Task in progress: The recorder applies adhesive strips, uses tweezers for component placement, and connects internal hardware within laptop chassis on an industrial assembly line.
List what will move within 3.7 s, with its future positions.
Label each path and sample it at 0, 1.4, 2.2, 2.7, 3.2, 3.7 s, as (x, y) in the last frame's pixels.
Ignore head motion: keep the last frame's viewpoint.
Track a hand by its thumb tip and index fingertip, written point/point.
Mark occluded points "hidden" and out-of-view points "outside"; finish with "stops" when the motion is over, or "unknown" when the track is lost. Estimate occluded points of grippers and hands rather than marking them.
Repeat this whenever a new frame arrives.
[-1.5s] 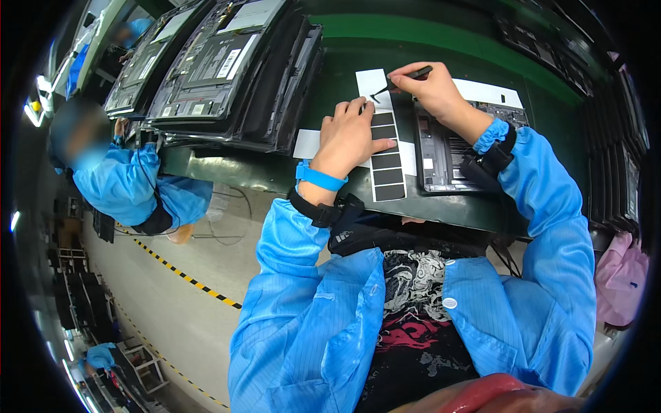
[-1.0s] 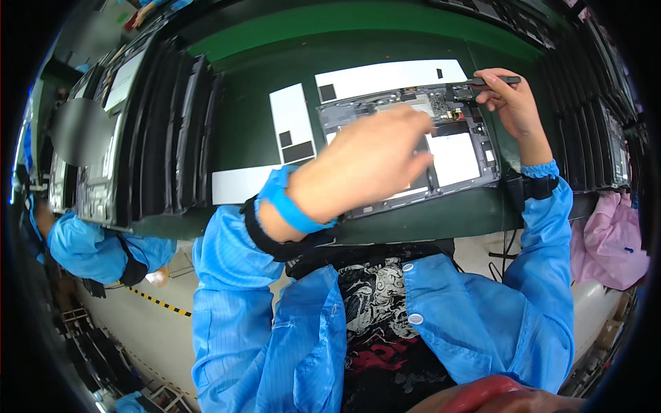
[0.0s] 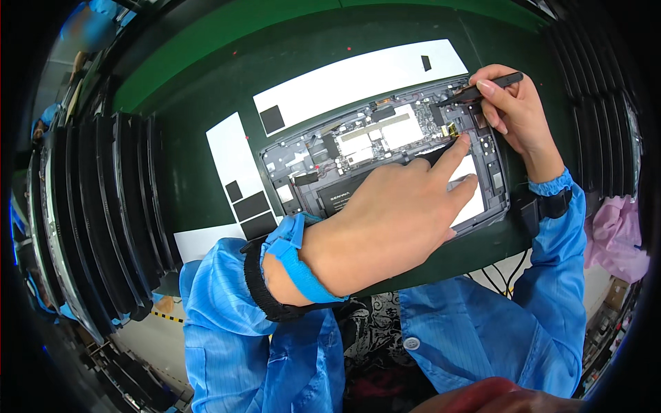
open laptop chassis: (384, 167) (349, 213) (129, 68) stops
left hand: (439, 231)/(458, 182) (320, 295)/(284, 205) (312, 243)/(274, 199) (309, 243)/(272, 203) (306, 239)/(271, 200) (305, 235)/(269, 198)
right hand: (480, 82)/(469, 82) (513, 110)/(506, 76) outside outside outside outside

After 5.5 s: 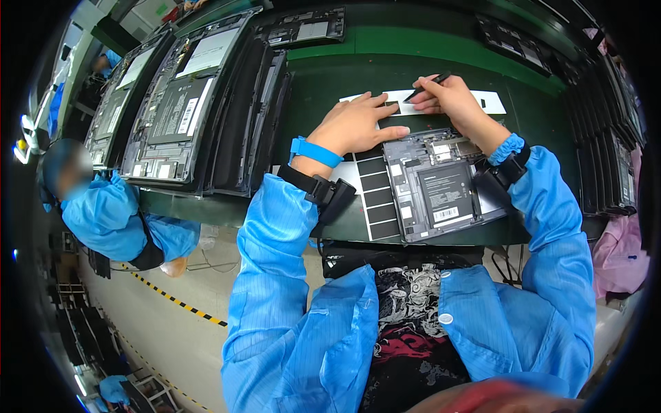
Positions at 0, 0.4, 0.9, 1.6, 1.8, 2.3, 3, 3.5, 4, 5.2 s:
black tweezers: (427, 88) (424, 90) (426, 85) (487, 122) (484, 122) (483, 121) (500, 117) (509, 133) (374, 114) (464, 133)
small black adhesive strip: hidden hidden (394, 100) (456, 133) (454, 134) (452, 130) (448, 135) hidden hidden hidden
small black adhesive strip: hidden hidden hidden hidden hidden hidden hidden hidden (355, 133) (425, 151)
left hand: (402, 130)/(390, 107) (402, 133)/(394, 108) (405, 132)/(393, 111) (451, 132)/(436, 136) (450, 138)/(434, 140) (447, 134)/(432, 142) (451, 139)/(422, 143) (364, 186)/(350, 151) (358, 169)/(337, 140) (428, 205)/(432, 176)
right hand: (423, 73)/(415, 80) (416, 83)/(416, 88) (418, 80)/(416, 82) (485, 115)/(481, 117) (485, 114)/(479, 114) (479, 116)/(477, 119) (491, 112)/(484, 113) (500, 127)/(492, 126) (364, 115)/(367, 113) (461, 127)/(450, 127)

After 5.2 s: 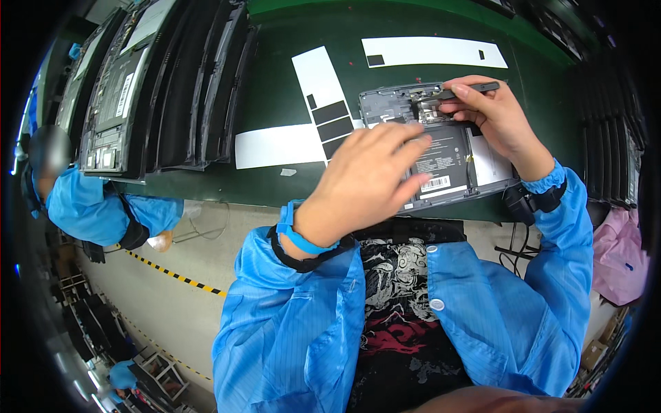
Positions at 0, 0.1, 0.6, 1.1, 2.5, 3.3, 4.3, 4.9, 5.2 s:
black tweezers: (463, 91) (460, 91) (459, 90) (461, 86) (520, 67) (513, 94) hidden hidden hidden
open laptop chassis: (439, 148) (439, 148) (439, 148) (439, 148) (439, 148) (439, 148) (439, 148) (459, 24) outside
left hand: (417, 174)/(422, 139) (423, 184)/(431, 149) (423, 189)/(434, 152) (434, 172)/(437, 127) (386, 122)/(373, 79) (487, 185)/(491, 150) (448, 174)/(435, 120) (367, 143)/(343, 82) (363, 158)/(342, 115)
right hand: (459, 85)/(446, 83) (455, 87)/(442, 85) (457, 84)/(444, 83) (455, 83)/(440, 76) (513, 58)/(500, 55) (514, 89)/(503, 89) (544, 102)/(531, 97) (546, 46)/(541, 27) outside

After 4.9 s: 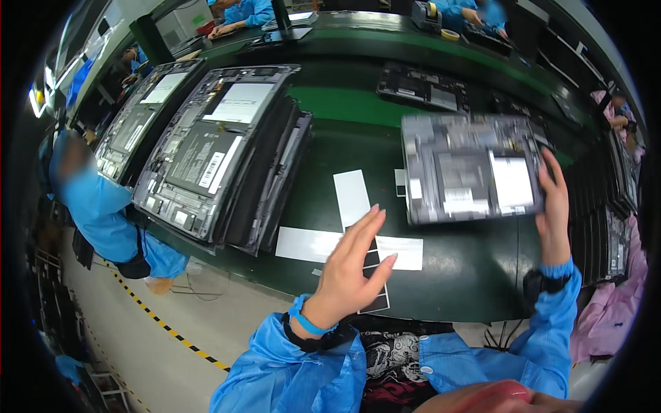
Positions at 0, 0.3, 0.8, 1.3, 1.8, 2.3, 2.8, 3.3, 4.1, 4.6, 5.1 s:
black tweezers: hidden hidden hidden hidden hidden hidden (476, 173) (437, 170) (474, 170) (497, 202) (497, 207)
open laptop chassis: (473, 168) (368, 76) (340, 80) (305, 86) (305, 86) (305, 86) (305, 86) (305, 86) (305, 86) hidden hidden
open laptop chassis: (525, 116) (525, 116) (525, 116) (408, 84) (428, 77) (460, 241) (454, 253) stops
small black adhesive strip: hidden hidden hidden hidden hidden hidden hidden (406, 186) (435, 180) (465, 210) (464, 209)
left hand: (390, 260)/(381, 211) (380, 268)/(369, 231) (383, 268)/(373, 233) (380, 263)/(369, 228) (371, 259)/(364, 226) (383, 256)/(383, 237) (406, 204)/(403, 183) (407, 214)/(405, 187) (404, 206)/(400, 189) (460, 204)/(447, 203) (460, 212)/(445, 213)
right hand: (540, 168)/(538, 149) (418, 56)/(420, 47) (398, 66)/(405, 59) (441, 91)/(449, 87) (481, 64)/(482, 57) (521, 242)/(521, 225) (475, 166)/(464, 166) (431, 160)/(430, 169) (473, 159)/(467, 163) (499, 193)/(491, 196) (493, 201)/(488, 199)

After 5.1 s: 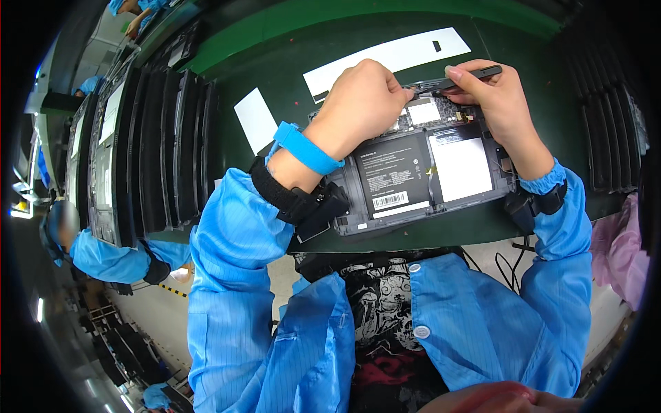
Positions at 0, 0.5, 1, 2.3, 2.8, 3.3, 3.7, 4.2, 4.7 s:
black tweezers: (462, 78) (461, 80) (462, 81) (313, 113) (317, 113) (308, 117) (417, 69) (423, 86) (419, 87)
small black adhesive strip: hidden hidden hidden hidden hidden (293, 142) (374, 91) (383, 117) (380, 113)
right hand: (450, 71)/(447, 71) (447, 72)/(445, 74) (449, 72)/(445, 73) (297, 114)/(311, 109) (300, 118)/(313, 110) (296, 123)/(299, 116) (406, 62)/(399, 58) (415, 84)/(407, 83) (417, 78)/(409, 79)

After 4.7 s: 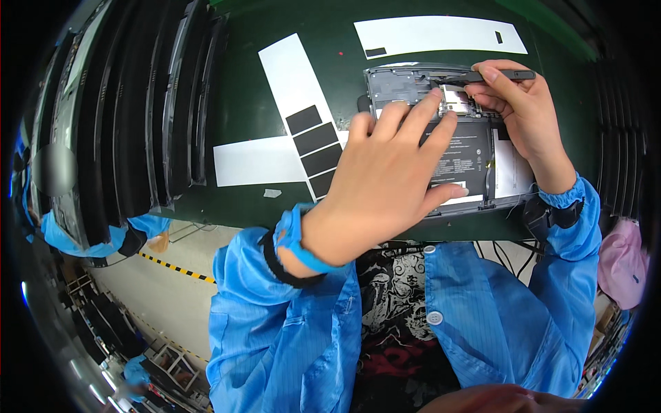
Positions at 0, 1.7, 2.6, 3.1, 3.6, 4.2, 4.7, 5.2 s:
black tweezers: (485, 76) (555, 76) (543, 92) (548, 90) (558, 83) hidden hidden hidden
open laptop chassis: (451, 141) (451, 141) (451, 141) (451, 141) (451, 141) (471, 131) outside outside
small black adhesive strip: hidden (500, 68) (505, 104) (518, 101) (527, 105) hidden hidden hidden
left hand: (448, 190)/(450, 121) (390, 160)/(371, 129) (500, 201)/(512, 170) (499, 197)/(519, 145) (487, 198)/(511, 128) (408, 213)/(413, 155) (358, 174)/(352, 130) (362, 174)/(356, 130)
right hand: (489, 68)/(474, 64) (554, 65)/(537, 53) (550, 86)/(539, 81) (550, 82)/(535, 74) (566, 81)/(545, 67) (541, 154)/(550, 118) (553, 6)/(554, 1) outside

